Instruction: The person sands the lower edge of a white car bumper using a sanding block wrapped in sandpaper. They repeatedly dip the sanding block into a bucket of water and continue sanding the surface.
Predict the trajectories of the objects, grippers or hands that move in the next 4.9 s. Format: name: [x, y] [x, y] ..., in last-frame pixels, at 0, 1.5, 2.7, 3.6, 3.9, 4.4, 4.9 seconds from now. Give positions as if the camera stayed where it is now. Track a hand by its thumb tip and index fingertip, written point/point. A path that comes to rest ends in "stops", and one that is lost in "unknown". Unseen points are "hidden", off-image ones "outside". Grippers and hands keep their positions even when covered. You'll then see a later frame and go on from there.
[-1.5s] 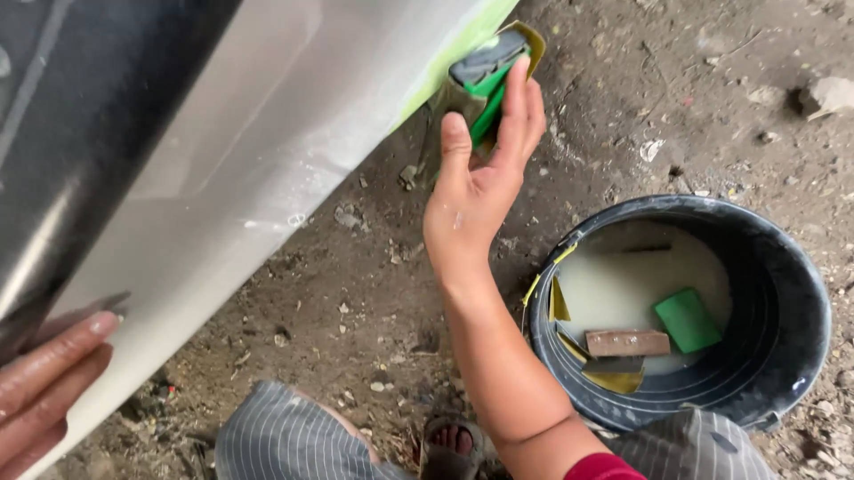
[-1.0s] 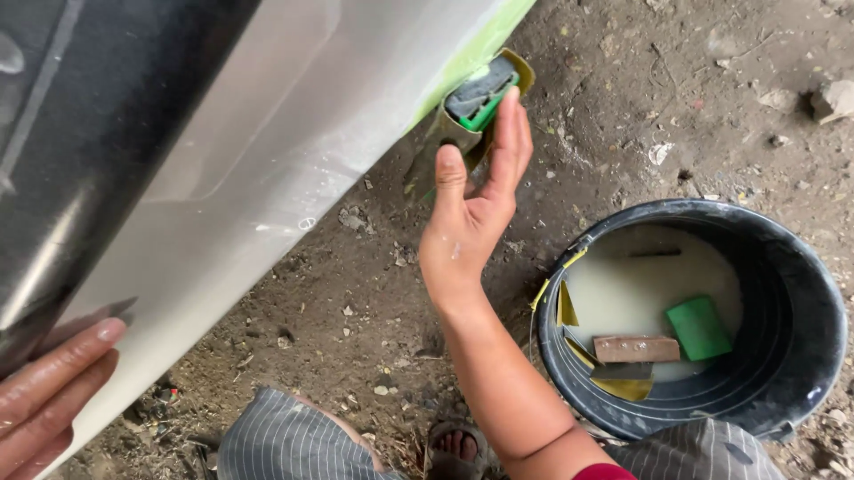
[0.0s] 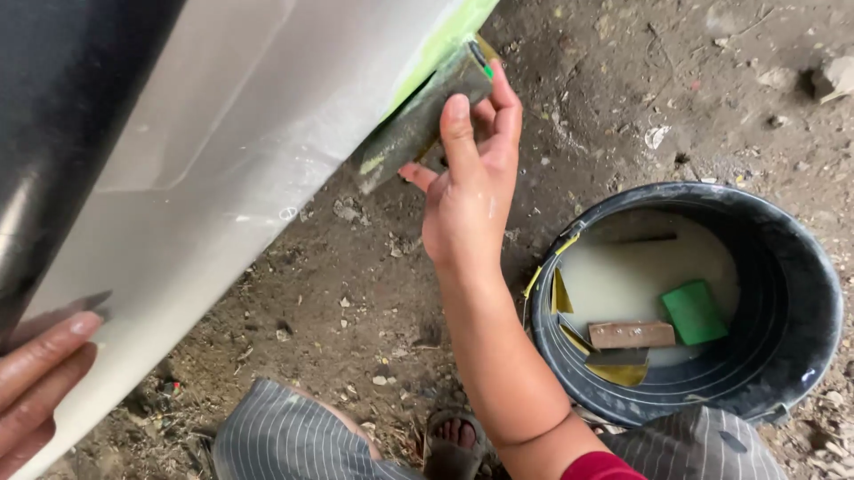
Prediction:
green sanding block wrapped in sandpaper: [424, 117] [364, 184] [410, 143] [441, 117] [455, 99] [440, 102] [442, 95]
left hand: [69, 392]/[116, 358] [49, 374]/[98, 357] [53, 410]/[103, 356] [55, 397]/[107, 371] [70, 372]/[101, 361] [64, 389]/[91, 357] [58, 395]/[101, 371]
right hand: [450, 116]/[481, 69] [377, 189]/[421, 122] [408, 164]/[465, 99] [437, 146]/[493, 86] [433, 130]/[498, 74] [422, 141]/[479, 87] [409, 143]/[481, 88]

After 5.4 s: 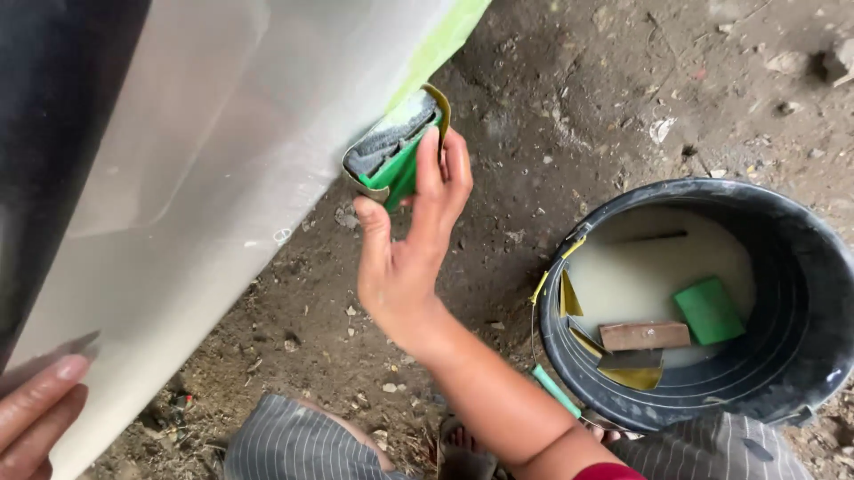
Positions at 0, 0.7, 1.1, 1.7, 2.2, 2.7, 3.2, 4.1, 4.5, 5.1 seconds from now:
green sanding block wrapped in sandpaper: [395, 149] [417, 117] [395, 148] [392, 151] [414, 121] [450, 81] [469, 81] [466, 96] [459, 87] [448, 85]
left hand: [59, 384]/[94, 378] [55, 396]/[92, 377] [53, 399]/[96, 380] [60, 414]/[99, 385] [48, 383]/[94, 379] [60, 420]/[96, 385] [49, 411]/[89, 379] [46, 382]/[87, 374] [60, 411]/[97, 379] [54, 421]/[76, 378]
right hand: [386, 169]/[452, 111] [371, 182]/[438, 130] [360, 194]/[422, 137] [375, 191]/[425, 123] [396, 158]/[451, 88] [434, 119]/[499, 59] [454, 88]/[528, 39] [477, 100]/[534, 53] [446, 109]/[510, 50] [422, 137]/[489, 78]

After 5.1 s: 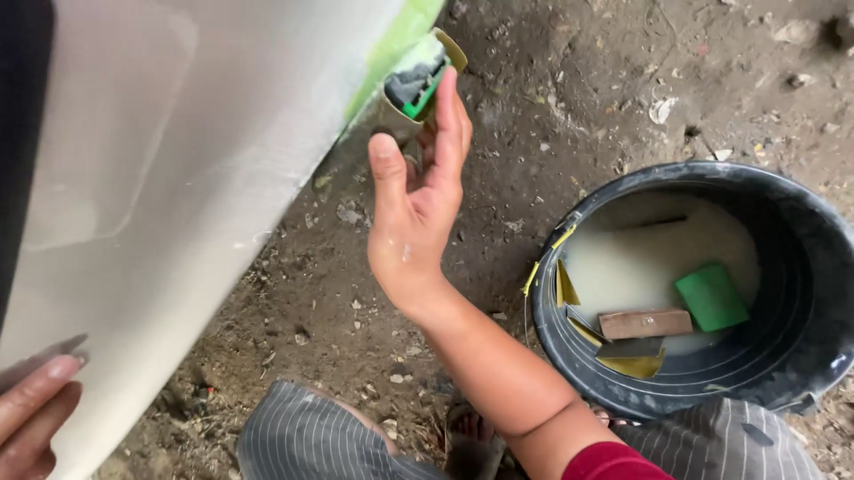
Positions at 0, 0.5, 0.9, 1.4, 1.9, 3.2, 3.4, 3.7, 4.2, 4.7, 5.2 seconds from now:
green sanding block wrapped in sandpaper: [400, 100] [403, 118] [404, 95] [401, 117] [398, 104] [406, 106] [406, 107] [400, 132] [392, 119] [408, 115] [410, 105]
left hand: [72, 436]/[90, 395] [65, 422]/[100, 394] [66, 411]/[89, 385] [74, 434]/[100, 394] [65, 412]/[87, 392] [59, 398]/[83, 390] [59, 423]/[87, 389] [62, 421]/[96, 401] [64, 410]/[97, 384] [42, 405]/[76, 389] [56, 425]/[98, 394]
right hand: [379, 153]/[443, 89] [383, 143]/[445, 72] [382, 136]/[447, 64] [396, 132]/[458, 64] [395, 141]/[450, 70] [376, 156]/[444, 81] [386, 152]/[447, 76] [394, 145]/[455, 78] [391, 139]/[452, 71] [406, 129]/[462, 66] [402, 135]/[461, 63]

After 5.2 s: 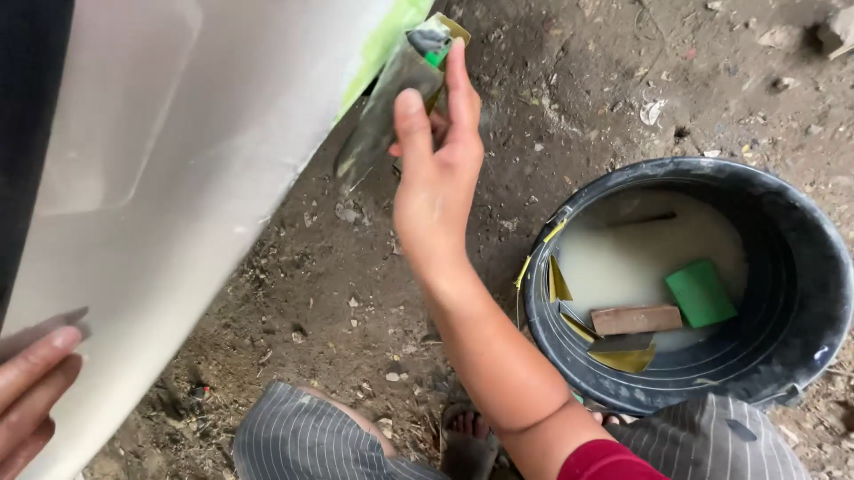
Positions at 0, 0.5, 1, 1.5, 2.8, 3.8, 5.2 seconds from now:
green sanding block wrapped in sandpaper: [403, 93] [727, 93] outside outside [429, 92] [434, 108] [373, 243]
left hand: [57, 406]/[100, 378] [418, 313]/[425, 322] [660, 263]/[636, 276] [355, 123]/[381, 66] [158, 402]/[174, 340] [164, 398]/[183, 340] [328, 311]/[357, 283]
right hand: [395, 121]/[452, 55] [836, 119]/[773, 76] outside outside [419, 86]/[470, 42] [423, 99]/[450, 58] [335, 291]/[361, 231]

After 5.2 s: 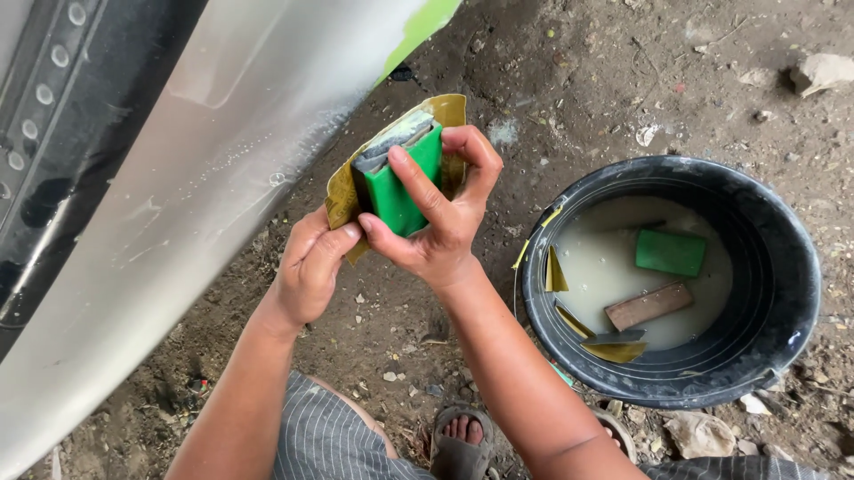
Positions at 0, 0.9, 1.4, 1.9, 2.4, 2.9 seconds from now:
green sanding block wrapped in sandpaper: [398, 173] [572, 238] [595, 245] [436, 56] [410, 59] [380, 93]
left hand: [353, 232]/[380, 212] [461, 263]/[449, 200] [340, 228]/[329, 199] [102, 296]/[105, 286] [117, 375]/[141, 327] [113, 338]/[117, 316]
right hand: [361, 213]/[391, 151] [548, 241]/[571, 203] [581, 238]/[604, 215] [399, 74]/[463, 37] [373, 96]/[421, 63] [353, 120]/[383, 90]

